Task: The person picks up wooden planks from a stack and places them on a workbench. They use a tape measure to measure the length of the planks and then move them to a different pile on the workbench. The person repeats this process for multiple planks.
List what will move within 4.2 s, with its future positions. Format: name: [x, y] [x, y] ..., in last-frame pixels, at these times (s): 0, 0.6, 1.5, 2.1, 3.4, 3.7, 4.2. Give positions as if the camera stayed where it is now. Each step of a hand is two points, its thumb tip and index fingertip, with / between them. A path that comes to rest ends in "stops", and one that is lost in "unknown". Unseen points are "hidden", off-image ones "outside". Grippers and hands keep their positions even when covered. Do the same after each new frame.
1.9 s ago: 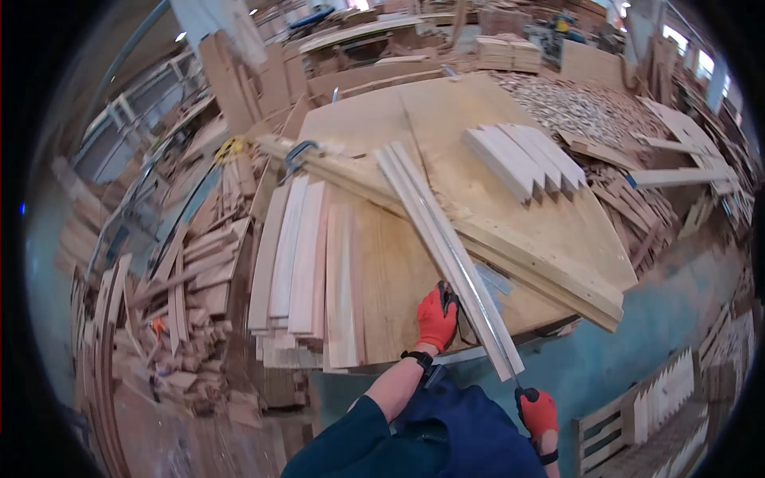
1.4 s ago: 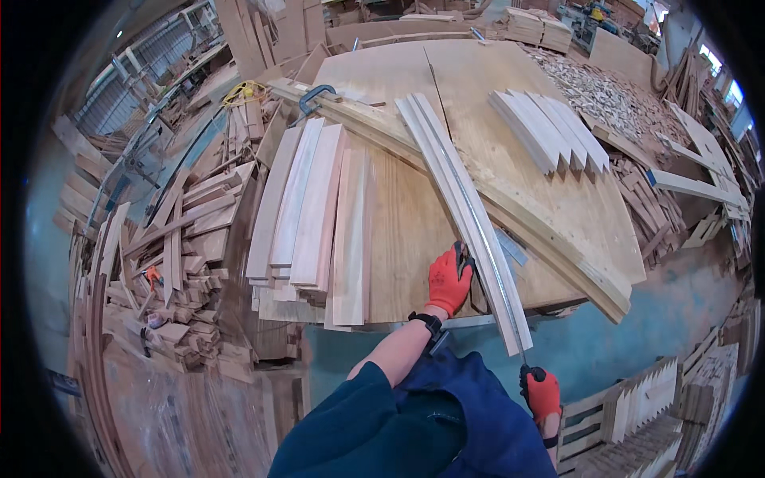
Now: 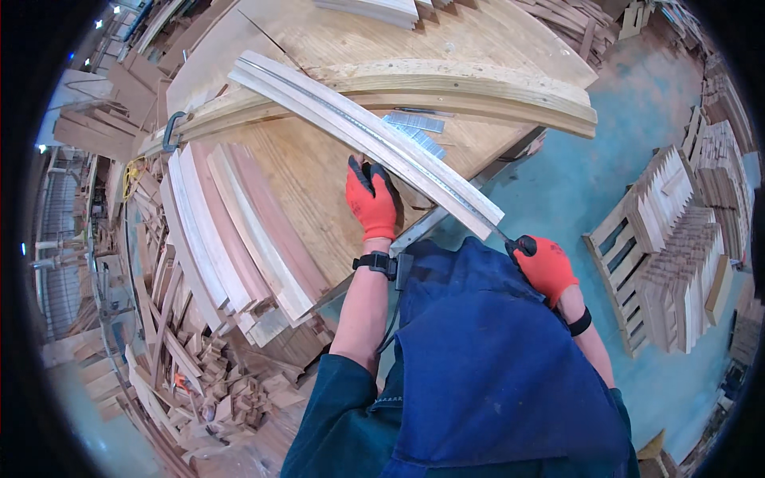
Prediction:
red tape measure: [524, 246] [521, 231] [551, 243] [541, 249] [532, 244] [524, 244] [506, 241]
pair of pale wooden planks: [371, 137] [354, 127] [356, 119] [295, 120] [337, 176] [334, 192] [303, 224]
left hand: [373, 173]/[357, 157] [357, 167]/[348, 162] [384, 137]/[365, 143] [354, 203]/[315, 196] [408, 306]/[370, 288] [410, 319]/[397, 293] [396, 370]/[353, 343]
right hand: [516, 251]/[523, 255] [517, 237]/[517, 238] [545, 241]/[540, 246] [534, 245]/[530, 253] [525, 241]/[522, 249] [518, 241]/[516, 251] [499, 240]/[498, 251]

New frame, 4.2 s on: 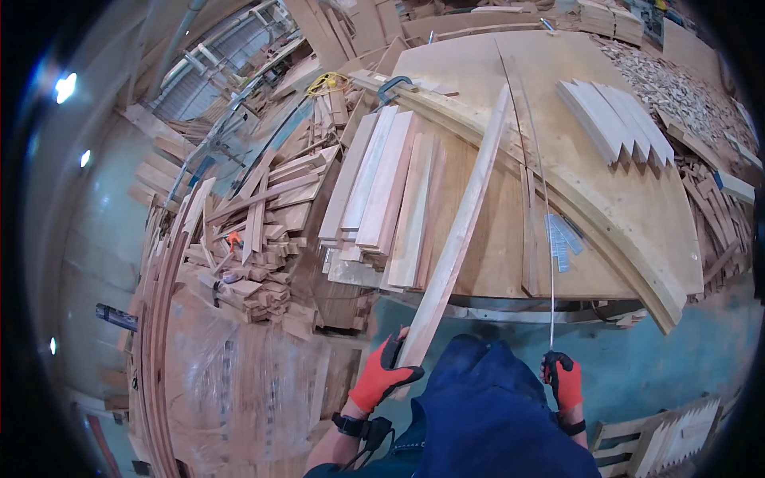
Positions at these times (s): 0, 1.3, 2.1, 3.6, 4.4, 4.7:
red tape measure: [555, 362] [589, 306] [583, 270] hidden hidden hidden
pair of pale wooden planks: [461, 233] [408, 221] [444, 184] hidden hidden hidden
left hand: [420, 371]/[408, 332] [421, 353]/[395, 313] [457, 337]/[480, 312] outside unknown
right hand: [553, 356]/[545, 363] [585, 307]/[591, 308] [552, 379]/[563, 375] outside outside outside

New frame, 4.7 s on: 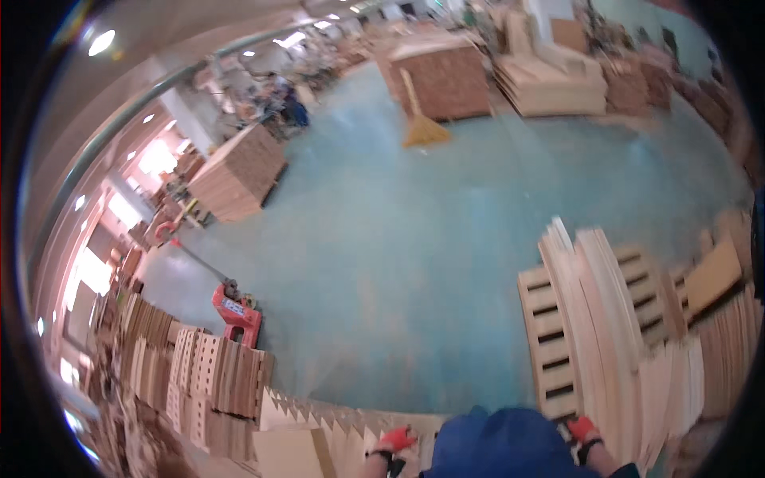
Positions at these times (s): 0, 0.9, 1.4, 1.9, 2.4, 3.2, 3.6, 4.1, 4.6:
pair of long pinkish planks: [588, 376] [588, 376] [588, 376] [588, 376] [578, 361] [571, 368] [568, 378] [546, 373] [529, 381]
left hand: [418, 438]/[409, 429] [507, 280]/[507, 270] [564, 274]/[563, 265] [584, 275]/[581, 272] [575, 298]/[591, 288] [560, 307]/[583, 303] [559, 309]/[582, 309] [537, 296]/[552, 300] [530, 311]/[523, 317]
right hand: [564, 424]/[572, 425] [541, 401]/[536, 407] [455, 384]/[448, 384] [546, 370]/[541, 370] [545, 374]/[541, 373] [512, 372]/[509, 369] [402, 368]/[399, 361] [539, 360]/[536, 364] [561, 350]/[556, 358]

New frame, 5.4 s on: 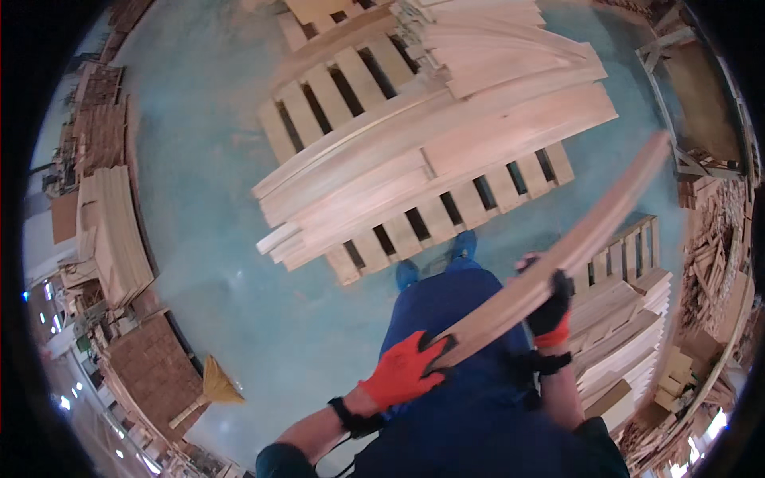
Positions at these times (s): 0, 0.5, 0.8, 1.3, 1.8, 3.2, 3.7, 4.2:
pair of long pinkish planks: [562, 263] [608, 349] [621, 345] [638, 323] [689, 341] [733, 159] hidden hidden
left hand: [440, 377]/[448, 337] [467, 405]/[499, 370] [521, 401]/[549, 358] [578, 306]/[574, 284] [519, 204]/[499, 189] [714, 75]/[709, 63] unknown
right hand: [564, 272]/[540, 255] [639, 381]/[636, 348] [662, 375]/[661, 348] [690, 348]/[691, 331] [725, 341]/[727, 331] unknown

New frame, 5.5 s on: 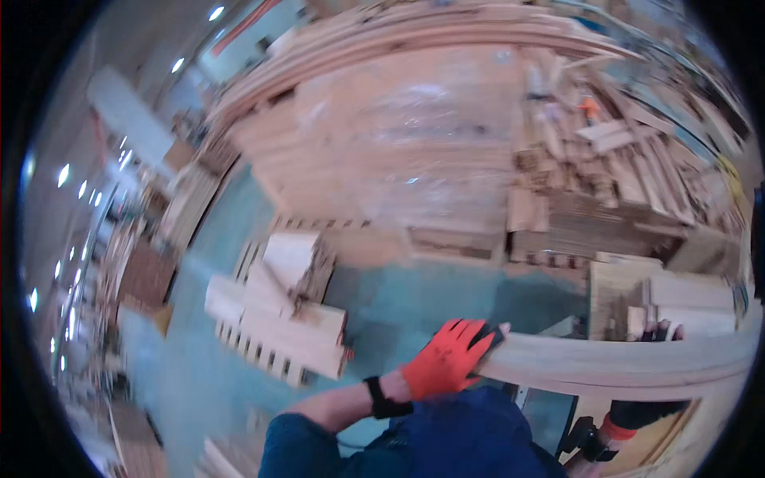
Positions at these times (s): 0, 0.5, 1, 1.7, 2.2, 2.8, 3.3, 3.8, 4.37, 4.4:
pair of long pinkish planks: [633, 366] [539, 252] [357, 305] [356, 386] [326, 360] [301, 336] stops
left hand: [481, 375]/[501, 330] [388, 354]/[374, 323] [368, 416]/[347, 421] [322, 413]/[339, 420] [305, 367]/[316, 372] [307, 358]/[310, 368] [353, 426]/[362, 436] [373, 408]/[385, 415] [375, 400]/[385, 407] [363, 401]/[372, 408]
right hand: [690, 376]/[682, 327] [436, 227]/[409, 216] [307, 316]/[312, 322] [310, 386]/[320, 391] [292, 351]/[298, 357] [323, 312]/[327, 310] [297, 303]/[309, 290] [297, 295]/[305, 299] [286, 295]/[294, 300] [289, 297]/[298, 303]

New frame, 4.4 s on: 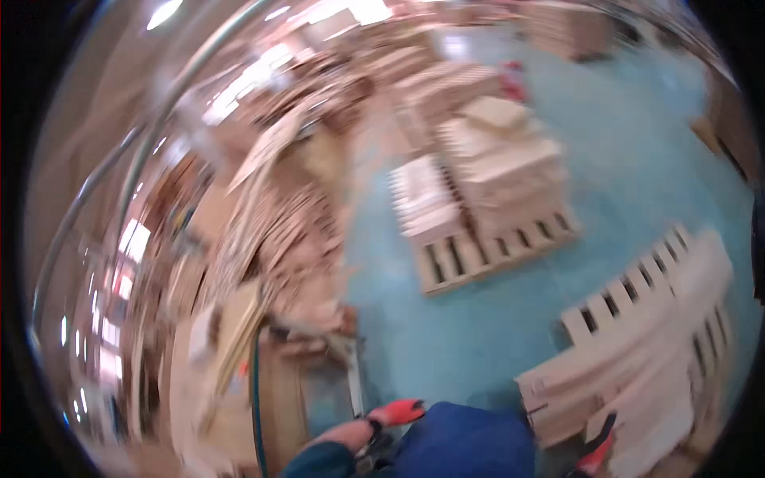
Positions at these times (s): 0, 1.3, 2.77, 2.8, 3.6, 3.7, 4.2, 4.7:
short wooden plank: [639, 392] [199, 440] [204, 459] [202, 457] [217, 373] [218, 373] [215, 381] [217, 383]
left hand: [421, 415]/[420, 408] outside outside outside [233, 428]/[228, 432] [235, 428]/[231, 433] [235, 431]/[230, 438] [241, 431]/[235, 438]
right hand: [610, 418]/[601, 417] [237, 447]/[244, 447] [238, 474]/[230, 449] [235, 470]/[228, 446] [249, 351]/[238, 348] [249, 348]/[238, 345] [247, 356]/[236, 352] [240, 357]/[231, 353]

